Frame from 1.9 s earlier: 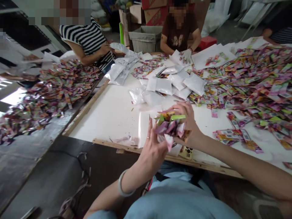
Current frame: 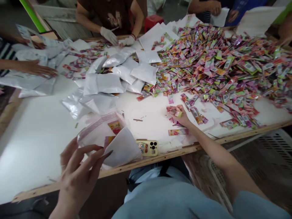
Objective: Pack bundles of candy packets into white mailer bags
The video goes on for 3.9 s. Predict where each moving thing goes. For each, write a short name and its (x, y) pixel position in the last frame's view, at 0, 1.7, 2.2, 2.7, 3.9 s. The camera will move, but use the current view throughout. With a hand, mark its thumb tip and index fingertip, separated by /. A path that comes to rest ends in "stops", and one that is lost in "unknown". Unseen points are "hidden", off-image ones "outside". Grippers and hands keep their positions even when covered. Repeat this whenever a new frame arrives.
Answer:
bundle of colorful candy packets: (112, 133) (97, 151) hidden hidden hidden
white bubble mailer bag: (114, 143) (97, 162) (94, 168) (98, 167) (110, 149)
small handful of candy packets: (175, 111) hidden (106, 174) (100, 176) hidden
left hand: (101, 153)/(108, 152) (72, 172)/(67, 153) (89, 185)/(66, 168) (106, 189)/(67, 158) (91, 139)/(94, 138)

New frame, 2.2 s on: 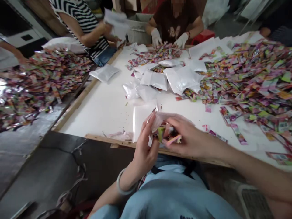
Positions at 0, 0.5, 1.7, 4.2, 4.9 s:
white bubble mailer bag: (165, 125) (158, 128) (156, 125) hidden hidden
small handful of candy packets: (168, 133) (155, 136) hidden hidden hidden
left hand: (155, 136)/(155, 116) (163, 145)/(149, 112) (150, 111)/(147, 112) unknown
right hand: (162, 144)/(166, 137) (151, 132)/(157, 131) (210, 116)/(217, 110) (240, 120)/(235, 119) (223, 119)/(220, 117)

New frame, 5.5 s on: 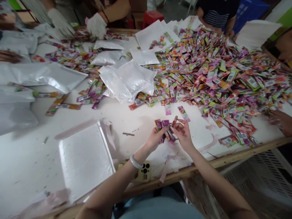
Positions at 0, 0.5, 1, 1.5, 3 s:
bundle of purple and green candy packets: (164, 130) (154, 129) (157, 136) (137, 131) (129, 168)
left hand: (169, 126)/(168, 129) (162, 127)/(160, 126) (163, 141)/(160, 132) (144, 129)/(143, 125) (139, 166)/(136, 162)
right hand: (173, 128)/(178, 122) (183, 126)/(186, 128) (163, 138)/(168, 141) (148, 93)/(149, 89) (150, 139)/(152, 136)

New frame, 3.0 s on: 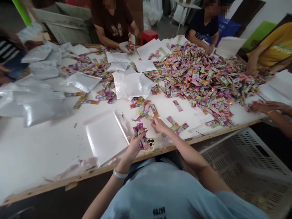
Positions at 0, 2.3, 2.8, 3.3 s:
right hand: (153, 121)/(154, 120) (176, 107)/(178, 103) (176, 130)/(176, 128) (137, 134)/(133, 124)

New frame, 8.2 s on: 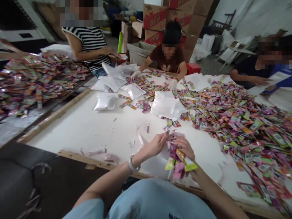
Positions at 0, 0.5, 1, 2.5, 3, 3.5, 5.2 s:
bundle of purple and green candy packets: hidden (172, 127) (175, 119) (195, 135) hidden hidden hidden
white bubble mailer bag: (157, 155) (165, 137) (165, 133) (184, 135) (182, 143) (177, 154) (166, 99)
left hand: (169, 133)/(170, 143) (163, 120)/(171, 123) (168, 108)/(174, 109) (175, 127)/(174, 129) (187, 123)/(177, 127) (180, 130)/(178, 130) unknown

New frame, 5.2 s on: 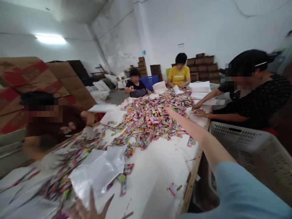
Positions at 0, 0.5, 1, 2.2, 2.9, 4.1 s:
white bubble mailer bag: (98, 173) (94, 181) outside hidden hidden hidden
heap of loose candy packets: (148, 127) (148, 127) (148, 127) (142, 143) (152, 166) (140, 178)
stack of empty white mailers: (200, 89) (200, 89) (200, 89) (200, 89) (200, 89) (179, 131)

